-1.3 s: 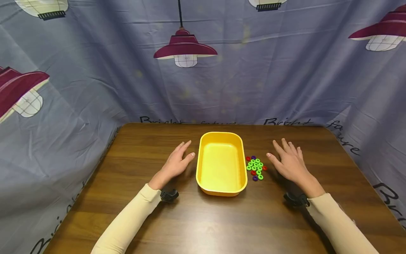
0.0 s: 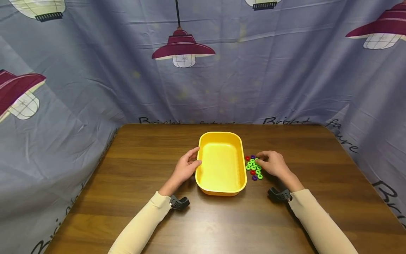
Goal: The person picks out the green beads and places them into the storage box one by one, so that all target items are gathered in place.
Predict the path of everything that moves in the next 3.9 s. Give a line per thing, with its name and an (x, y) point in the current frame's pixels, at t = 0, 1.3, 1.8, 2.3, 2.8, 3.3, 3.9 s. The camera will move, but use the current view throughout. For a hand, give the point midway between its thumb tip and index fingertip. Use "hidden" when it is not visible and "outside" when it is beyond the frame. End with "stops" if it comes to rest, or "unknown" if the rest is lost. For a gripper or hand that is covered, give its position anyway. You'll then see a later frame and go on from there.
green ring bead: hidden (258, 158) (258, 155) (248, 151) (228, 155) (213, 168) (211, 175)
right hand: (261, 159) (262, 159) (262, 156) (250, 151) (231, 156) (216, 169) (214, 177)

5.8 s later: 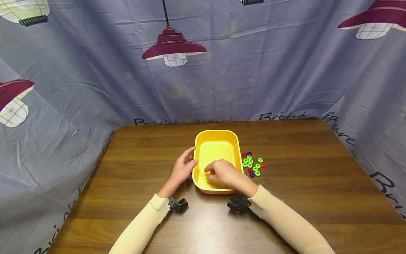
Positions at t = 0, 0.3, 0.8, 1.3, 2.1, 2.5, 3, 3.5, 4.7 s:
green ring bead: (260, 160) (260, 160) hidden hidden (260, 160) (260, 160) (260, 159) (250, 153) (211, 167)
right hand: (210, 176) (216, 167) (246, 153) (263, 156) (265, 160) (264, 159) (264, 159) (255, 154) (215, 168)

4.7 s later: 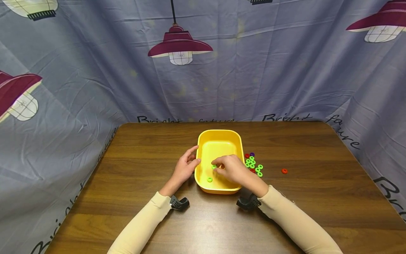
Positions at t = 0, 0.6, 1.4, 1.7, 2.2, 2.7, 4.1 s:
green ring bead: (214, 167) (212, 173) (214, 177) stops
right hand: (217, 168) (216, 174) (218, 179) (219, 180) (218, 179) (220, 164) (264, 166)

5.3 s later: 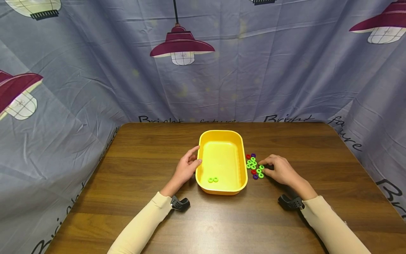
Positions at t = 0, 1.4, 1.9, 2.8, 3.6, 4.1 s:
green ring bead: (261, 167) (245, 153) (221, 159) (211, 168) (212, 173) (212, 173)
right hand: (265, 168) (248, 155) (224, 160) (214, 171) (215, 176) (216, 175)

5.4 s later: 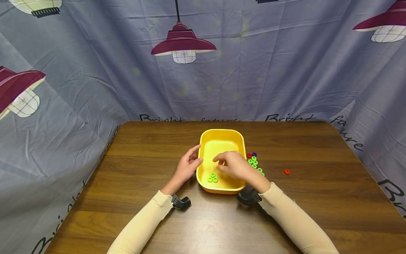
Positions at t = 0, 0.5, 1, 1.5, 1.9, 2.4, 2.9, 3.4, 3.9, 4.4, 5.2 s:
green ring bead: (263, 174) (263, 174) (263, 174) (263, 174) (262, 174) (263, 170) (264, 170) (263, 169) (264, 168) (263, 164) (235, 156)
right hand: (220, 165) (241, 156) (261, 161) (267, 170) (265, 172) (266, 171) (267, 171) (267, 171) (268, 170) (267, 165) (238, 157)

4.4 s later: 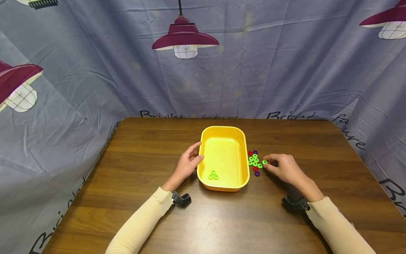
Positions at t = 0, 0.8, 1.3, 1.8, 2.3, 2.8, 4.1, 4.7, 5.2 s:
green ring bead: (265, 162) (236, 154) (220, 159) (216, 168) (217, 169) (215, 173) stops
right hand: (269, 164) (240, 155) (223, 161) (220, 169) (221, 172) (221, 173) (218, 171) (232, 150) (261, 153)

